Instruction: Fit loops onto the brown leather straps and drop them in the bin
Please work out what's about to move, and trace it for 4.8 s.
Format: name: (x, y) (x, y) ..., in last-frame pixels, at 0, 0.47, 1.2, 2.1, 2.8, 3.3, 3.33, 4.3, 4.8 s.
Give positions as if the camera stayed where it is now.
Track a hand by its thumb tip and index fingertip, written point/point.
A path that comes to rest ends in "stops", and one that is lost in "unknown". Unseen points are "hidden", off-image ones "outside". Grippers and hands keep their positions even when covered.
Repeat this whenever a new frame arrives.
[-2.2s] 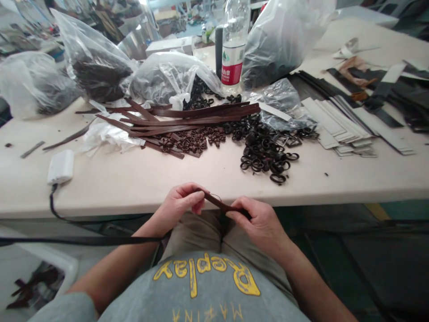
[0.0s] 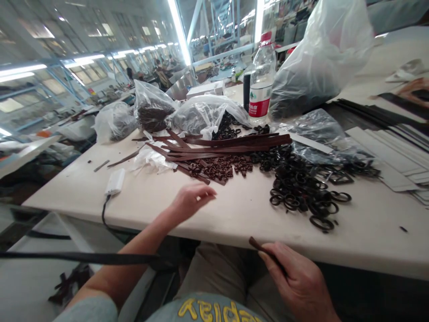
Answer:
brown leather strap: (268, 254) (276, 252) (267, 241) (277, 247) (263, 242) (260, 247) (259, 247) (291, 251) (252, 238)
small brown leather loop: hidden (196, 170) (250, 220) (257, 231) (249, 227) (249, 231) (249, 232) (372, 216) (228, 197)
left hand: (214, 199)/(217, 200) (196, 174)/(197, 174) (250, 219)/(248, 213) (258, 237)/(259, 226) (249, 232)/(252, 228) (246, 233)/(248, 226) (246, 235)/(248, 227) outside/(315, 306) (229, 210)/(254, 209)
right hand: (263, 253)/(259, 253) (269, 251)/(264, 246) (262, 236)/(257, 236) (264, 242)/(259, 242) (263, 247)/(264, 254) (262, 259)/(262, 262) (262, 259)/(263, 266) (287, 244)/(274, 242) (257, 244)/(256, 261)

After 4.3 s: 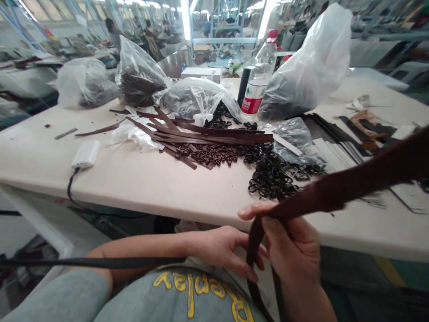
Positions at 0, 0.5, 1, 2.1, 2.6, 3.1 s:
brown leather strap: (265, 222) (237, 212) (229, 211) (302, 245) (222, 250) (218, 250)
small brown leather loop: (330, 192) (220, 177) (213, 176) outside hidden hidden
left hand: (261, 282)/(273, 262) (223, 186)/(242, 188) (216, 186)/(233, 193) outside/(300, 292) (207, 255)/(203, 250) (210, 251)/(209, 248)
right hand: (267, 214)/(256, 213) (239, 217)/(234, 232) (232, 217)/(225, 227) (331, 245)/(315, 234) unknown

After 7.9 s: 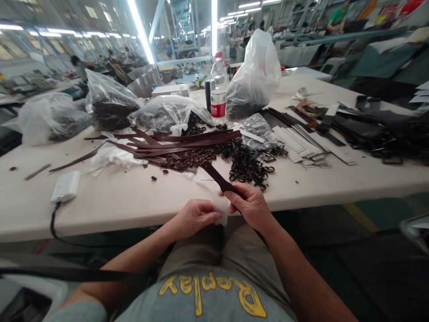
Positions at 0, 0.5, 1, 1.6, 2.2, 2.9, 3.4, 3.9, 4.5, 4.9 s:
brown leather strap: (228, 188) (248, 211) (248, 217) (235, 212) (227, 200) (218, 195) (217, 199) (215, 195) (217, 203) (214, 199)
translucent plastic sleeve: (200, 171) (208, 176) (210, 178) (205, 173) (212, 173) (196, 166) (205, 183) (205, 186) (214, 199) (222, 205)
right hand: (224, 191)/(220, 194) (245, 213)/(242, 218) (245, 221)/(242, 226) (239, 225)/(235, 225) (236, 218)/(234, 228) (231, 216)/(232, 229) (230, 217)/(230, 229) (229, 219)/(228, 231) (223, 213)/(226, 228) (225, 212)/(228, 226)

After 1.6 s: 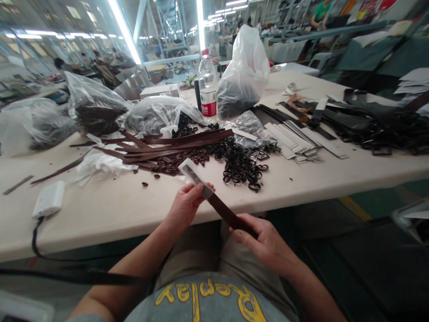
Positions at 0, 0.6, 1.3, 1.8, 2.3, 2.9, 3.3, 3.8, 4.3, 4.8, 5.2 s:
brown leather strap: (229, 216) (220, 204) (210, 199) (210, 203) (207, 200) (210, 208) (207, 203) (207, 210) (219, 213) (218, 218) (217, 216)
translucent plastic sleeve: (196, 177) (203, 176) (186, 170) (196, 187) (196, 191) (207, 203) (215, 209) (216, 216) hidden hidden hidden
left hand: (205, 186)/(208, 188) (217, 199)/(221, 197) (208, 193)/(213, 191) (208, 194)/(213, 193) (195, 186)/(198, 185) (207, 195)/(212, 195) (214, 205)/(217, 200) (177, 179)/(181, 183) (213, 204)/(217, 207) (202, 194)/(207, 199) (212, 214)/(211, 218)
right hand: (234, 230)/(230, 230) (230, 222)/(229, 234) (225, 220)/(227, 234) (225, 221)/(225, 234) (223, 224)/(223, 236) (217, 218)/(220, 233) (219, 217)/(223, 232) (231, 232)/(238, 247) (219, 219)/(217, 223) (224, 227)/(227, 240) (225, 226)/(223, 236)

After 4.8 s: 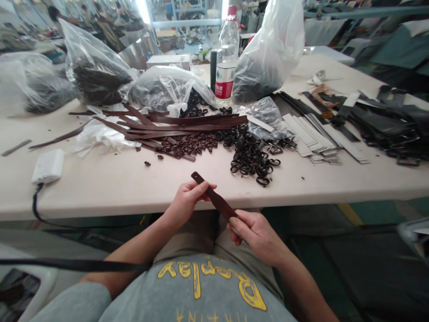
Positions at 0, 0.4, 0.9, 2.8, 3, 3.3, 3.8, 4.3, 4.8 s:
brown leather strap: (224, 208) (223, 207) (221, 211) hidden (225, 211) (226, 208) (230, 207) (233, 199) (229, 201)
small brown leather loop: (147, 164) (147, 164) (147, 164) (147, 164) (147, 164) (147, 164) (153, 158) (201, 182) (210, 191)
left hand: (210, 183)/(214, 188) (219, 204)/(216, 208) (216, 202)/(212, 208) (158, 169)/(163, 168) (140, 163)/(149, 161) (143, 161)/(149, 152) (152, 161)/(156, 160) (201, 188)/(204, 181) (214, 197)/(209, 193)

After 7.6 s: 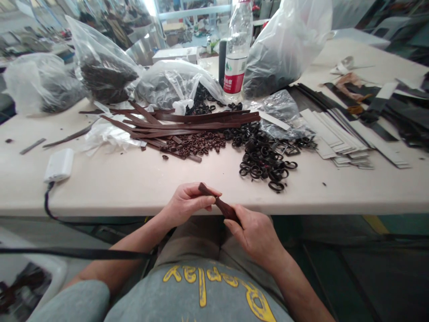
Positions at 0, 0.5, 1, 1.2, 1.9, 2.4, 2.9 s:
brown leather strap: (227, 210) (223, 211) (227, 210) (226, 210) (223, 209) (223, 203) (215, 199)
small brown leather loop: (217, 199) (223, 211) (223, 206) (222, 206) (225, 210) (228, 209) (210, 197)
left hand: (217, 200)/(218, 197) (225, 218)/(228, 208) (224, 207)/(225, 201) (224, 208)/(224, 201) (225, 212)/(229, 205) (227, 214)/(234, 206) (212, 187)/(226, 191)
right hand: (227, 217)/(228, 217) (222, 217)/(220, 221) (226, 216)/(224, 219) (225, 217)/(223, 219) (226, 217)/(222, 221) (228, 215)/(223, 211) (226, 212)/(225, 213)

